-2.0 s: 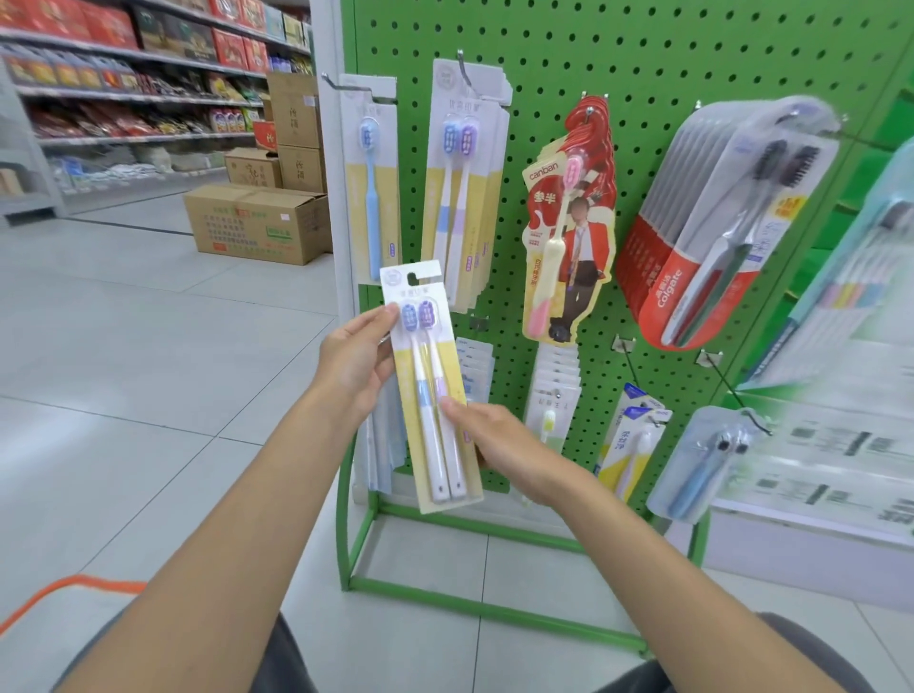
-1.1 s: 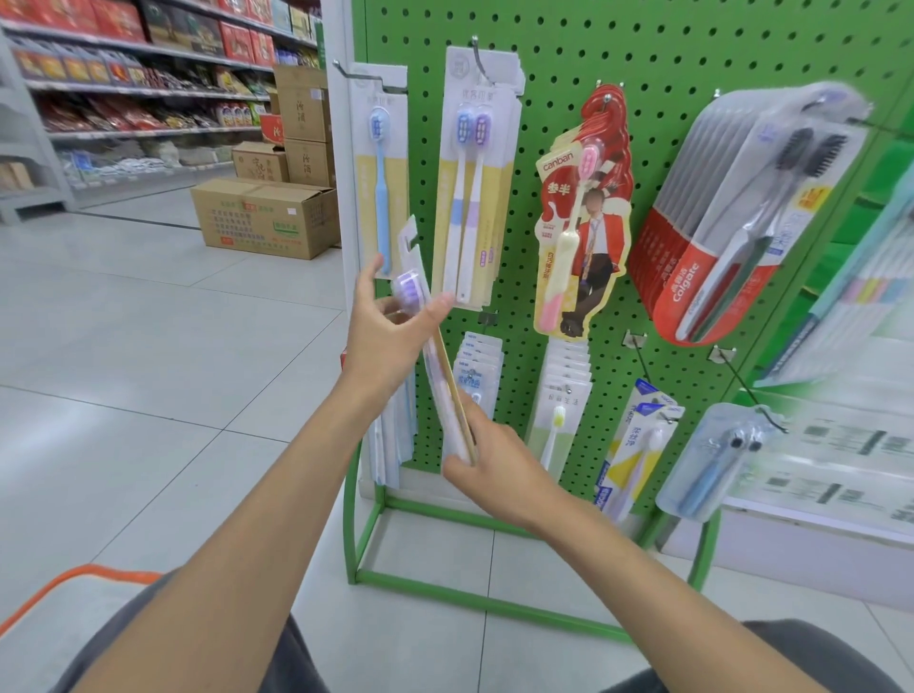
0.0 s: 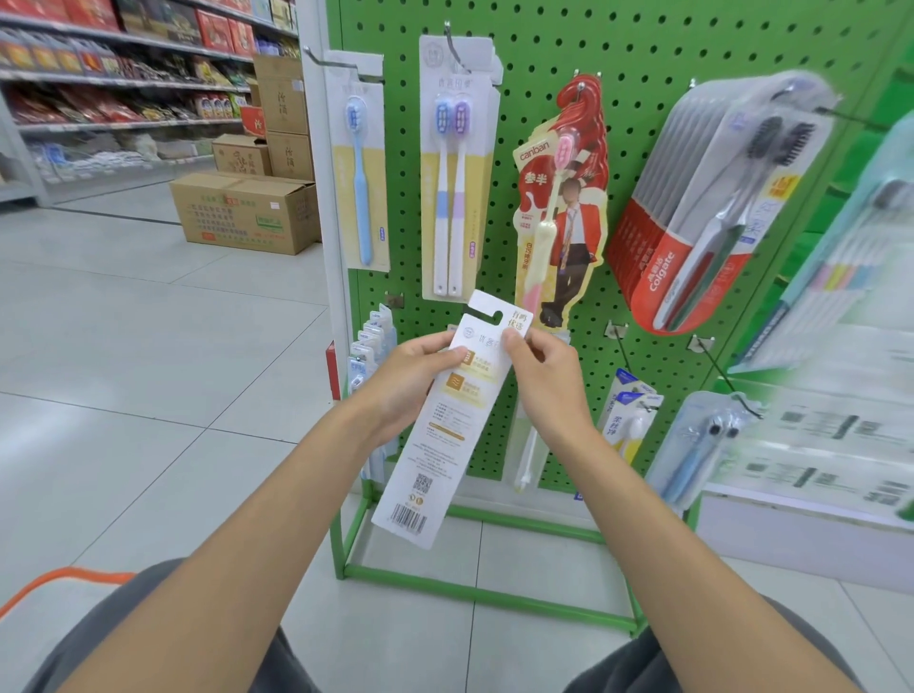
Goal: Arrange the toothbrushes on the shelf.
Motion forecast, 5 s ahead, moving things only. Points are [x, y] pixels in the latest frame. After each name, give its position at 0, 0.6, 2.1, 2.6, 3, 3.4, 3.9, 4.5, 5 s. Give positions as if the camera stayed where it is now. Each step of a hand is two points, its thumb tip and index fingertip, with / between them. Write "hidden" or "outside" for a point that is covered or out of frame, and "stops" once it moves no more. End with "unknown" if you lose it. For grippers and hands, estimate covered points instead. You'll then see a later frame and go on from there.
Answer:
blue and purple toothbrush twin pack: [451, 419] [457, 408] [378, 180] [404, 163] [410, 154] [424, 159] hidden hidden hidden
left hand: [465, 355]/[483, 340] [481, 362]/[483, 328] [359, 90]/[365, 124] [380, 83]/[400, 99] [413, 74]/[439, 70] [426, 76]/[448, 71] [444, 81]/[447, 67] [428, 54]/[430, 54] [387, 82]/[395, 82]
right hand: [509, 330]/[492, 350] [475, 328]/[509, 298] [490, 42]/[464, 58] [489, 49]/[470, 64] [494, 49]/[474, 63] [495, 47]/[480, 46] [484, 59]/[481, 69] stops

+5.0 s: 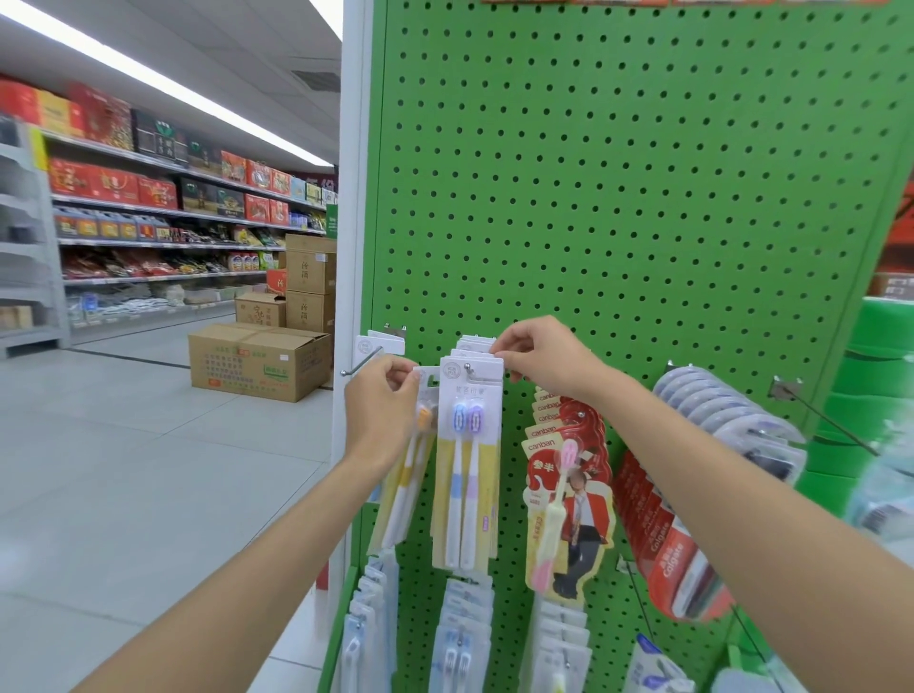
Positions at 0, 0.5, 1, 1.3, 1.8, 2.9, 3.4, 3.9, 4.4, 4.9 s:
orange and grey toothbrush twin pack: [406, 464] [385, 520] [449, 671] outside [437, 680] [407, 643] outside outside outside [444, 665]
left hand: [410, 370]/[417, 371] [377, 404]/[385, 407] [445, 537]/[453, 538] [453, 620]/[463, 603] [401, 591]/[402, 570] [384, 574]/[400, 543] [438, 605]/[466, 586] [453, 617]/[483, 602] [452, 621]/[472, 580] [423, 562]/[429, 568]
right hand: [499, 354]/[493, 360] [504, 371]/[482, 364] [449, 548]/[459, 529] [500, 585]/[482, 574] [444, 653]/[423, 681] outside/[436, 655] outside/[470, 605] [501, 622]/[498, 596] [466, 667]/[454, 598] [458, 652]/[431, 628]

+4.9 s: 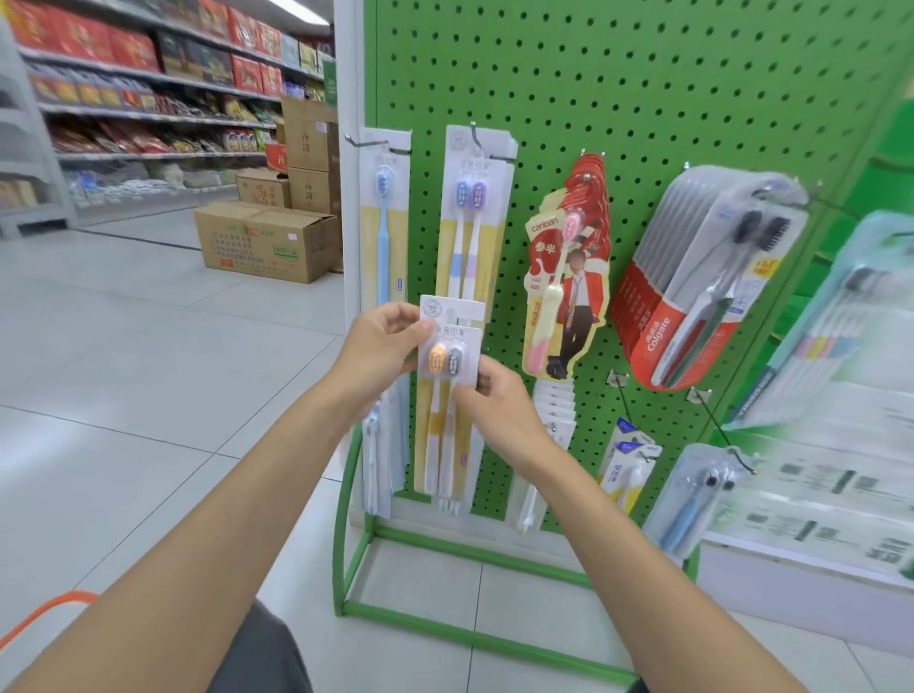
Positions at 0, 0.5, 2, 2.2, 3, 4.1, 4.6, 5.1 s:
orange and grey toothbrush twin pack: [447, 400] [415, 259] hidden hidden hidden hidden hidden hidden
orange and grey toothbrush twin pack: hidden hidden hidden hidden hidden [385, 289] [444, 360] [458, 429]
left hand: [430, 323]/[435, 326] [394, 162]/[394, 169] [463, 163]/[477, 159] [444, 142]/[456, 132] [458, 139]/[460, 135] [377, 199]/[384, 200] [416, 253]/[420, 248] [466, 358]/[475, 360]
right hand: [460, 391]/[437, 374] [508, 132]/[501, 96] [528, 123]/[507, 124] [508, 136]/[498, 133] [511, 148]/[499, 154] [520, 122]/[491, 102] [434, 262]/[460, 228] [502, 342]/[487, 331]

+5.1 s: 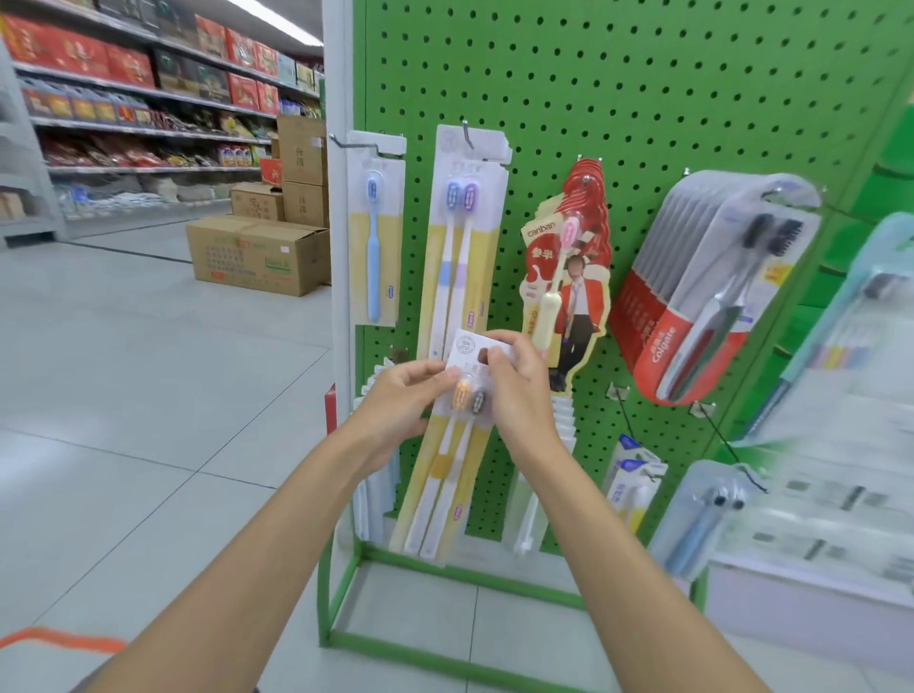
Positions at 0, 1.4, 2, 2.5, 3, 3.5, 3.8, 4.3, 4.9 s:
orange and grey toothbrush twin pack: [450, 449] [413, 404] [443, 449] [454, 460] [473, 443] [444, 438] [409, 333] [395, 247] [424, 234]
left hand: [459, 372]/[468, 374] [393, 335]/[392, 323] [436, 378]/[461, 366] [451, 390]/[472, 373] [471, 404]/[473, 380] [448, 349]/[458, 341] [385, 232]/[405, 226] [380, 165]/[386, 162] [418, 157]/[434, 163]
right hand: [497, 354]/[481, 343] [422, 506]/[421, 409] [434, 453]/[468, 387] [507, 371]/[497, 375] [466, 377]/[469, 359] [451, 363]/[440, 354] [471, 240]/[483, 191] [530, 113]/[502, 102] [493, 139]/[472, 160]

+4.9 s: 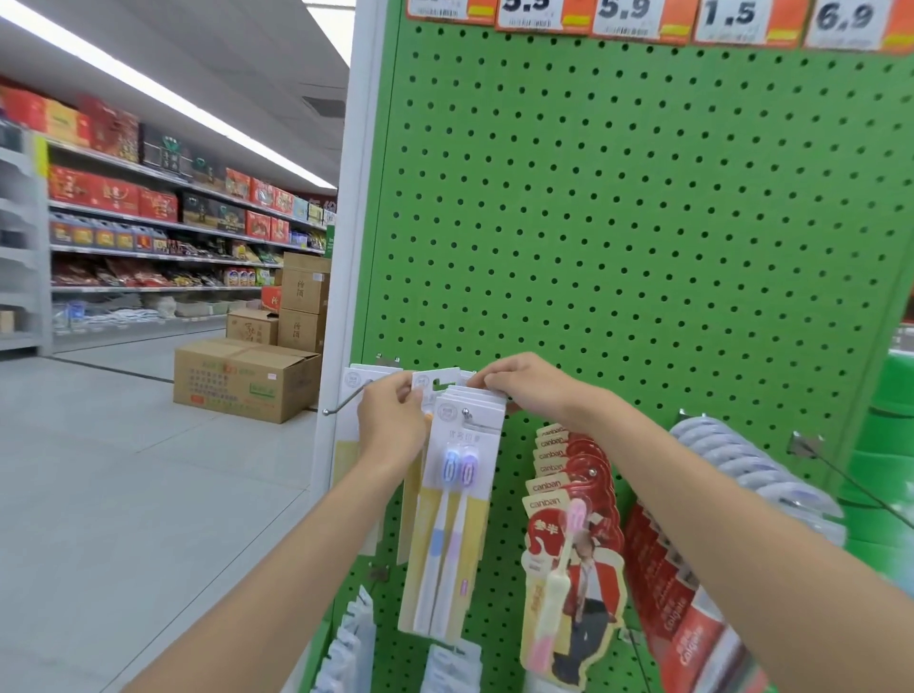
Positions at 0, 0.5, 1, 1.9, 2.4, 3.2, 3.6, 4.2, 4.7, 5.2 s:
blue and purple toothbrush twin pack: hidden hidden hidden hidden [420, 453] [372, 577] outside outside outside outside
left hand: [414, 391]/[430, 395] [436, 384]/[452, 380] [472, 398]/[480, 382] [455, 390]/[468, 378] [414, 384]/[424, 393] [360, 451]/[369, 467] [406, 580]/[413, 583] outside/[444, 685] outside [359, 666]/[363, 665]
right hand: [491, 382]/[469, 398] [513, 382]/[483, 383] [505, 385]/[494, 389] [496, 396]/[495, 404] [499, 395]/[495, 403] [489, 448]/[473, 444] [435, 616]/[460, 550] [458, 683]/outside outside outside

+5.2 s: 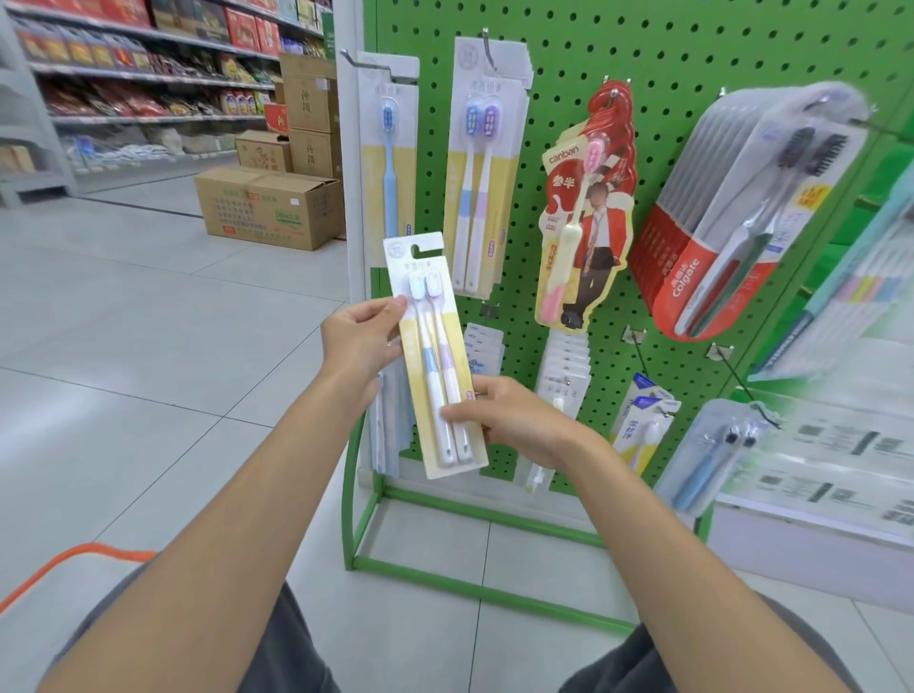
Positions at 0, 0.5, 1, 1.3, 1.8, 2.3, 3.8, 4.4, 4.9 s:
blue and purple toothbrush twin pack: [436, 357] [424, 339] [427, 346] [464, 390] [449, 411] [475, 402] [406, 201] [441, 172] [442, 167]
left hand: [403, 304]/[406, 307] [420, 271]/[423, 303] [409, 300]/[435, 295] [464, 332]/[497, 338] [466, 347]/[489, 360] [452, 326]/[470, 330] [395, 75]/[403, 93] [437, 71]/[449, 88] [445, 84]/[462, 81]
right hand: [440, 414]/[435, 405] [444, 420]/[417, 364] [438, 437]/[437, 389] [462, 396]/[468, 343] [512, 324]/[484, 337] [477, 349]/[463, 337] [531, 24]/outside [529, 58]/[501, 75] [519, 74]/[500, 84]

